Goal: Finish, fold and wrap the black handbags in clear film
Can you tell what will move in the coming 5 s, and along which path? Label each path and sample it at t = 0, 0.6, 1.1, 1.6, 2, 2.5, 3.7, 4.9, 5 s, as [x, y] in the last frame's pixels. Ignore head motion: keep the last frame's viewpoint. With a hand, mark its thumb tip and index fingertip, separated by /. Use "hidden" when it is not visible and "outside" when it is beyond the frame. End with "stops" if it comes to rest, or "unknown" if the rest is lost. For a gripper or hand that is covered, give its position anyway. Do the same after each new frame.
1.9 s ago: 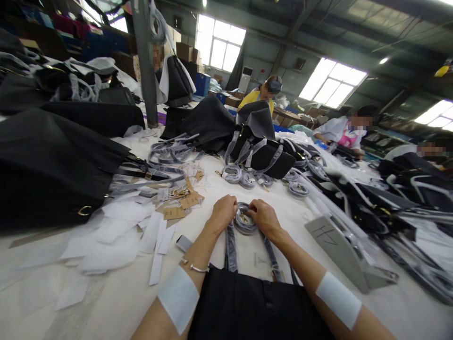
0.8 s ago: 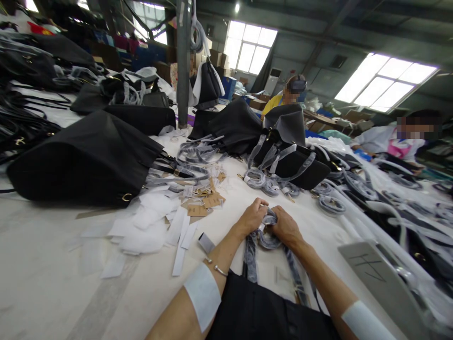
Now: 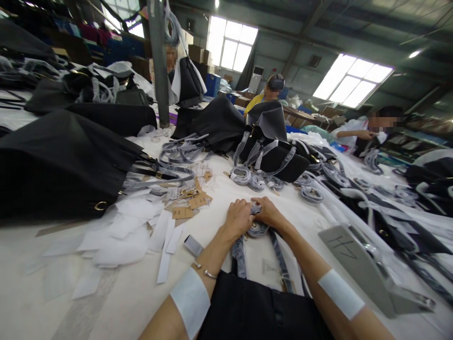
white and brown paper strip: [166, 255] [166, 255] [166, 255] [160, 280] [166, 227] [245, 192] [267, 228] [263, 223] [263, 223]
right hand: [255, 215]/[252, 199] [257, 213]/[258, 215] [256, 214]/[255, 212] [153, 277]/[151, 280] [156, 273]/[160, 277] [248, 191]/[251, 189] [269, 224]/[266, 228] [268, 218]/[266, 225] [268, 219]/[265, 226]

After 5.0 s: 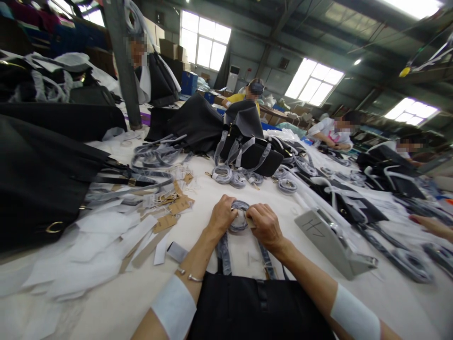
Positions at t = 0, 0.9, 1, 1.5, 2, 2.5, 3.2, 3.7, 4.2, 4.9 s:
coiled strap in clear film: [239, 216] [237, 219] [236, 218] [232, 221] [235, 225] [236, 226] [237, 229] [237, 230] [236, 228] [235, 221]
white and brown paper strip: [246, 219] [235, 204] [233, 200] [234, 195] [235, 199] [239, 203] [240, 207] [240, 214] [240, 216] [230, 209]
left hand: [233, 210]/[237, 200] [239, 201]/[237, 201] [234, 193]/[235, 201] [237, 201]/[233, 205] [237, 202]/[235, 209] [242, 205]/[239, 206] [241, 209]/[237, 209] [240, 212]/[237, 210] [241, 213]/[237, 209] [240, 208]/[235, 206]
right hand: [249, 215]/[247, 222] [244, 209]/[236, 199] [244, 209]/[234, 200] [239, 213]/[230, 209] [239, 209]/[237, 211] [241, 212]/[240, 203] [241, 210]/[243, 211] [243, 209]/[239, 209] [248, 218]/[238, 213] [368, 249]/[361, 249]

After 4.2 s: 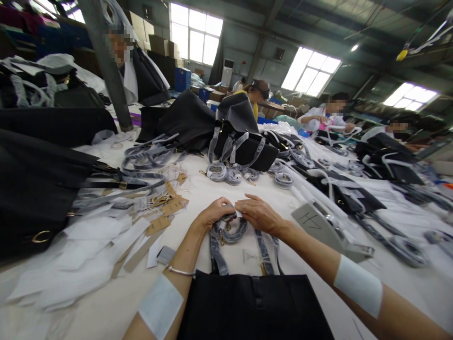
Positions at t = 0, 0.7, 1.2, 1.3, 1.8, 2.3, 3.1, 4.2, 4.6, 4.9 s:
coiled strap in clear film: [231, 226] [230, 218] [229, 218] [229, 217] [229, 217] [230, 218] [229, 220] [238, 218] stops
white and brown paper strip: [237, 212] [234, 206] [233, 204] [233, 205] [232, 204] [233, 204] [232, 208] [233, 202] stops
piece of clear tape: hidden hidden [356, 244] [348, 244] [368, 255] [383, 281] [234, 206] hidden hidden hidden
left hand: [235, 210]/[232, 207] [234, 206]/[230, 203] [234, 205]/[229, 202] [234, 205]/[229, 202] [232, 204]/[228, 201] [232, 205]/[229, 202] [232, 205]/[229, 202] [230, 200]/[226, 197] [226, 195]/[224, 194] [225, 194]/[223, 193]
right hand: [243, 215]/[232, 210] [365, 239]/[358, 239] [358, 242]/[356, 245] [355, 244]/[351, 247] [380, 256]/[372, 255] [382, 281]/[380, 283] [232, 207]/[241, 204] [236, 204]/[237, 204] [238, 203]/[236, 198] [235, 203]/[232, 202]

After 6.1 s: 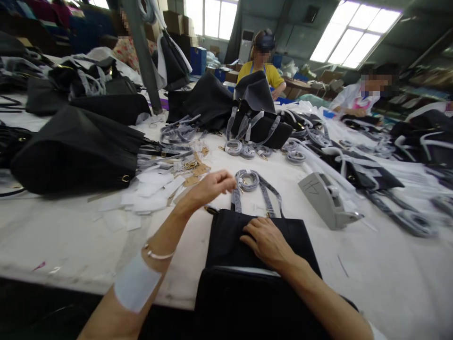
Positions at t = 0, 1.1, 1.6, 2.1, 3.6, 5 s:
black handbag: [260, 269] [267, 265] [260, 258] [259, 256] [256, 255] [255, 256]
left hand: [234, 183]/[234, 187] [234, 234]/[229, 236] [217, 197]/[219, 198] [220, 200]/[223, 201] [237, 199]/[233, 190] [237, 198]/[237, 192]
right hand: [241, 237]/[243, 234] [255, 239]/[258, 246] stops

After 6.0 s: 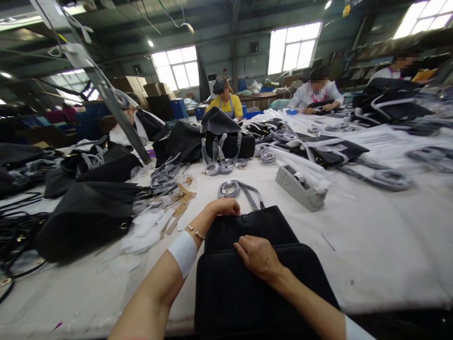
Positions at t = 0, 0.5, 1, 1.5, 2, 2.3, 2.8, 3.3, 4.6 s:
black handbag: [256, 264] [257, 265] [259, 265] [259, 259] [257, 263] [255, 266] [252, 257] [251, 257] [248, 250]
left hand: [234, 216]/[238, 218] [243, 219]/[238, 222] [243, 220]/[240, 220] [232, 247]/[228, 244] [222, 256]/[215, 254] [219, 251]/[213, 259] [216, 240]/[212, 240] [212, 241]/[212, 238] [191, 245]/[192, 233]
right hand: [237, 243]/[243, 250] [237, 243]/[243, 251] [238, 242]/[244, 249] [237, 237]/[243, 245] [295, 246]/[298, 246] [288, 241]/[293, 243] [280, 231]/[285, 228] [224, 251]/[221, 233] [225, 244]/[222, 227]

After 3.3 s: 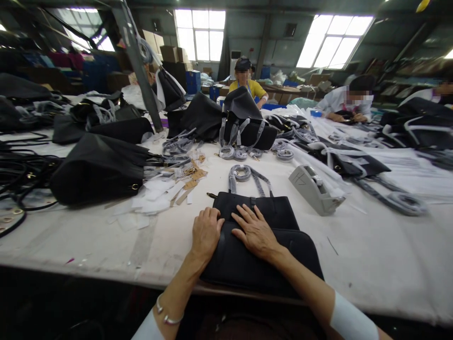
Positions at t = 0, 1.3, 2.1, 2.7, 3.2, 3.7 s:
black handbag: [258, 243] [255, 236] [257, 237] [252, 238] [251, 228] [254, 230]
left hand: [221, 221]/[221, 218] [199, 220]/[201, 209] [160, 197]/[162, 198] [222, 211]/[224, 201] [239, 229]/[242, 216] [239, 229]/[243, 215]
right hand: [232, 232]/[230, 216] [232, 226]/[231, 210] [238, 223]/[238, 226] [239, 219]/[239, 224] [324, 183]/[320, 184] [321, 187]/[326, 189]

